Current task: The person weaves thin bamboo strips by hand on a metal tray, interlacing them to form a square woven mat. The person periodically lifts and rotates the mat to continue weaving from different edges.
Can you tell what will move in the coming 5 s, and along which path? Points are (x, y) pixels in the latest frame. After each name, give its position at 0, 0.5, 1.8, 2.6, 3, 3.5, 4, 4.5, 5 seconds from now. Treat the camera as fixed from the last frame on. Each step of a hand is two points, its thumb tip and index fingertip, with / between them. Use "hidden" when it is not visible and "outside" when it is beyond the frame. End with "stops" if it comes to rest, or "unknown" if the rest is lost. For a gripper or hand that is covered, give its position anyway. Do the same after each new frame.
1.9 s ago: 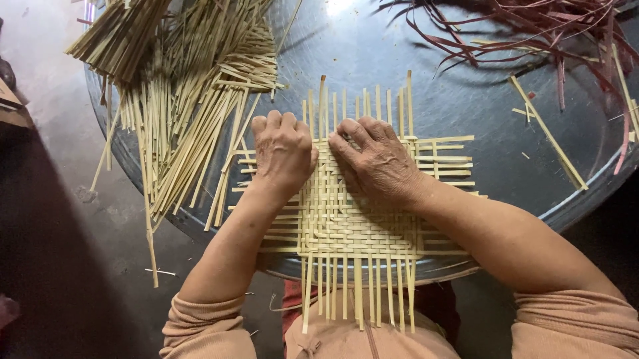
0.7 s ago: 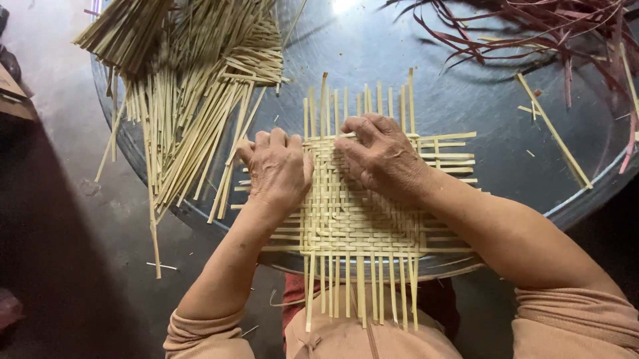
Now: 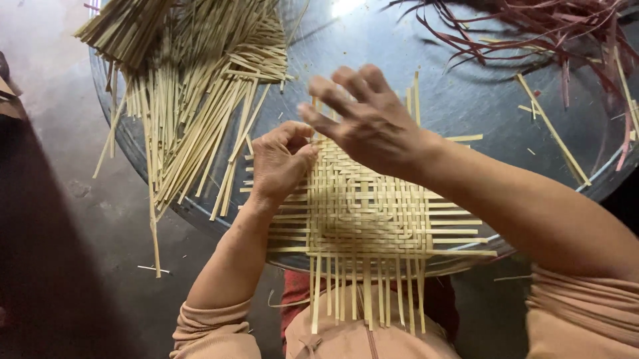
left hand: (316, 148)/(313, 137) (310, 138)/(310, 135) (309, 135)/(303, 127) (317, 137)/(315, 139) (313, 132)/(311, 135) (318, 146)/(312, 146) (322, 165)/(314, 146) (325, 153)/(314, 157) (317, 140)/(312, 145)
right hand: (331, 117)/(312, 108) (322, 114)/(318, 119) (330, 133)/(334, 146) (333, 103)/(330, 109) (324, 109)/(322, 98) (324, 127)/(319, 129) (347, 143)/(353, 144) (346, 137)/(338, 144) (335, 140)/(337, 150)

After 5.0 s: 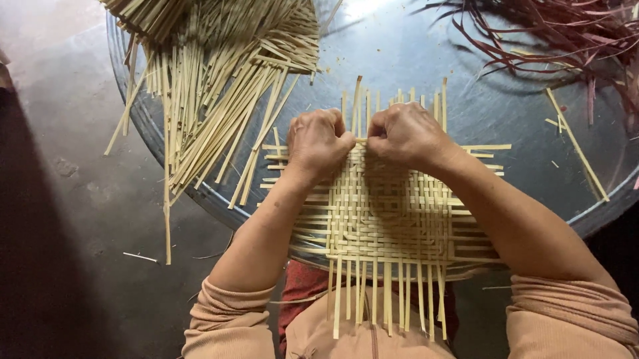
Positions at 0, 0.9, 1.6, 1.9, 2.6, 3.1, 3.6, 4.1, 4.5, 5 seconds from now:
left hand: (347, 135)/(340, 141) (337, 136)/(340, 139) (320, 135)/(328, 112) (335, 135)/(333, 123) (335, 134)/(340, 136) (330, 130)/(343, 130) stops
right hand: (368, 136)/(369, 147) (359, 130)/(361, 143) (343, 137)/(345, 145) (355, 133)/(355, 143) (366, 134)/(365, 141) (362, 147)/(361, 146) (366, 138)/(370, 142) (361, 141)/(366, 142) (362, 146)/(365, 141) (357, 156)/(360, 145)

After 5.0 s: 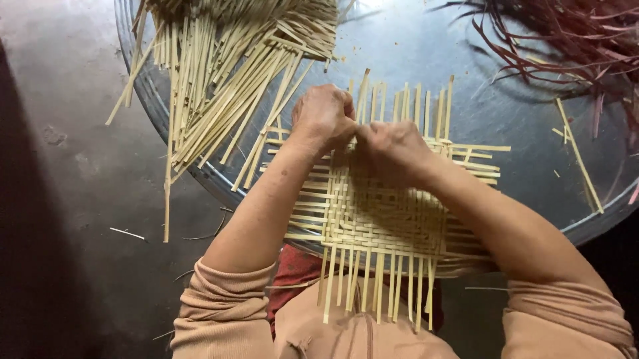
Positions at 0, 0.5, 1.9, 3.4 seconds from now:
square woven bamboo mat: (386, 194) (389, 195) (457, 199) (468, 183)
left hand: (346, 122)/(353, 126) (347, 124)/(354, 126) (398, 150)/(391, 130) (402, 141)/(393, 112)
right hand: (367, 151)/(370, 140) (374, 134)/(380, 139) (422, 153)/(421, 153) outside

